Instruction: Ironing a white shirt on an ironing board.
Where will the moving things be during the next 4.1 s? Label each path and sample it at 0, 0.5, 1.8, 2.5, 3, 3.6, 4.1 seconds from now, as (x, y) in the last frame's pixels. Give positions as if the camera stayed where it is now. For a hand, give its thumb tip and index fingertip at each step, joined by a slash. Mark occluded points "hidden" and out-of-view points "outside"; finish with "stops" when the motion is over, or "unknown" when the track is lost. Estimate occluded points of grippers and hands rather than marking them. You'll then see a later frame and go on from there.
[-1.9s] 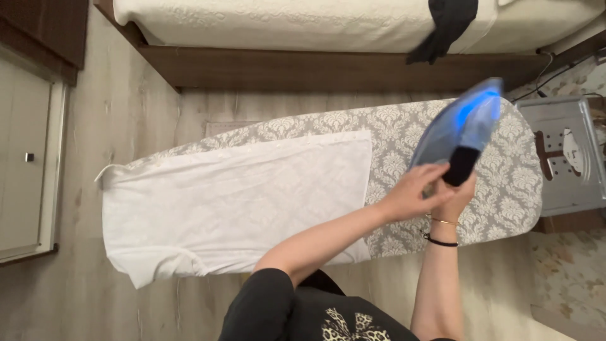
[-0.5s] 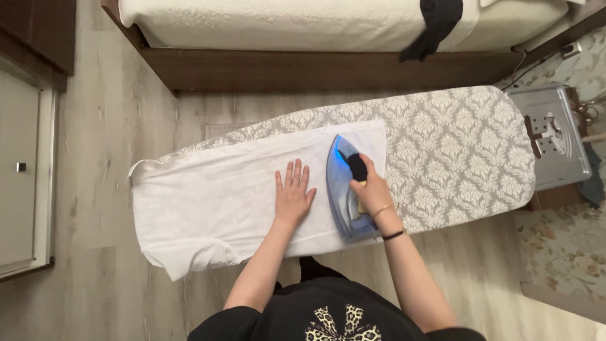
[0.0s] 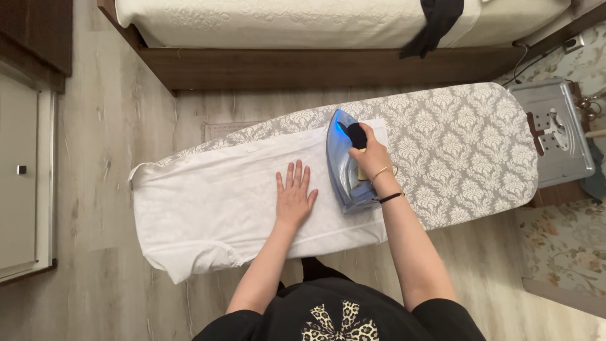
blue steam iron: (350, 161) (363, 189) (385, 178) (379, 196) (373, 212) (284, 242) (289, 233)
left hand: (317, 190)/(306, 166) (316, 189)/(306, 164) (318, 189)/(308, 165) (316, 187)/(305, 163) (238, 214)/(234, 203) (208, 238)/(202, 230) (211, 238)/(203, 227)
right hand: (351, 151)/(361, 123) (366, 179)/(379, 152) (390, 168)/(406, 144) (384, 188)/(398, 163) (387, 219)/(371, 198) (296, 247)/(273, 232) (299, 234)/(277, 217)

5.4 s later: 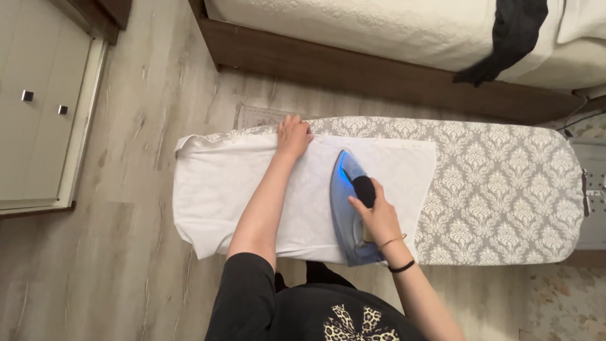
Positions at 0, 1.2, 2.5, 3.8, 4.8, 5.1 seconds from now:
blue steam iron: (356, 207) (342, 174) (351, 186) (372, 180) (321, 185) (315, 166)
left hand: (311, 138)/(309, 135) (306, 140)/(294, 121) (315, 169)/(313, 148) (329, 173)/(315, 147) (279, 187)/(261, 166) (281, 189)/(260, 168)
right hand: (350, 200)/(372, 178) (334, 161)/(357, 139) (345, 175)/(362, 152) (370, 167)/(387, 146) (312, 174)/(328, 147) (304, 148)/(320, 123)

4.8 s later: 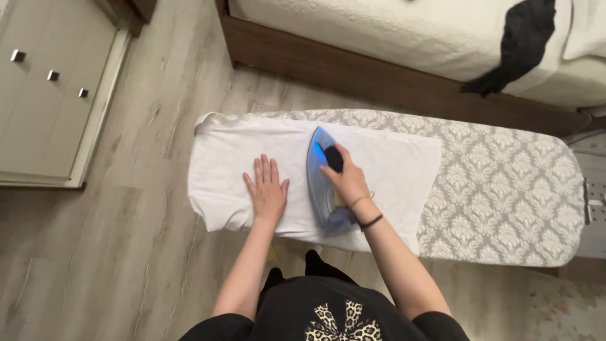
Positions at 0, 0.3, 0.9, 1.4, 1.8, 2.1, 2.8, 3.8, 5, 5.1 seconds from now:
blue steam iron: (329, 180) (325, 162) (327, 158) (327, 158) (323, 172) (301, 171) (303, 156) (283, 166) (279, 174) (276, 182)
left hand: (288, 181)/(272, 159) (289, 183)/(271, 162) (289, 121)/(287, 112) (282, 127)/(276, 118) (276, 121)/(269, 112) (278, 121)/(268, 114) (256, 120)/(251, 114) (258, 119)/(247, 112) (237, 118)/(233, 116) (239, 117)/(234, 116)
right hand: (322, 168)/(338, 144) (315, 143)/(333, 121) (318, 143)/(335, 122) (318, 144)/(335, 123) (317, 160)/(333, 139) (293, 160)/(308, 137) (294, 141)/(311, 121) (278, 158)/(287, 129) (275, 166)/(280, 137) (273, 176)/(272, 147)

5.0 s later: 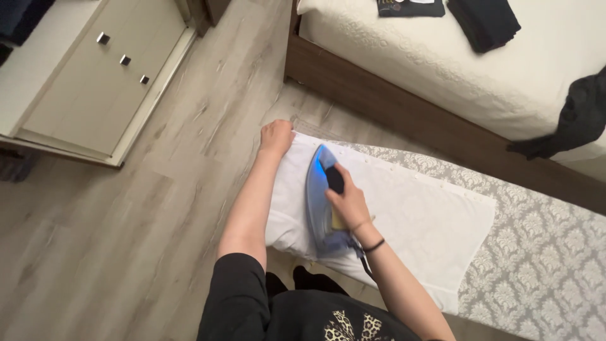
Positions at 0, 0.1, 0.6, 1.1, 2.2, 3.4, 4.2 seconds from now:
blue steam iron: (329, 201) (325, 208) (309, 181) (304, 179) (315, 191) (316, 215) (335, 213)
left hand: (293, 135)/(289, 132) (295, 135)/(290, 133) (271, 133)/(269, 136) (260, 183)/(251, 176) (261, 208)/(252, 216) (243, 197)/(244, 200) (292, 203)/(285, 183)
right hand: (327, 192)/(337, 165) (323, 201)/(327, 172) (307, 172)/(313, 144) (303, 169)/(308, 141) (312, 186)/(314, 155) (325, 221)/(306, 189) (334, 208)/(338, 176)

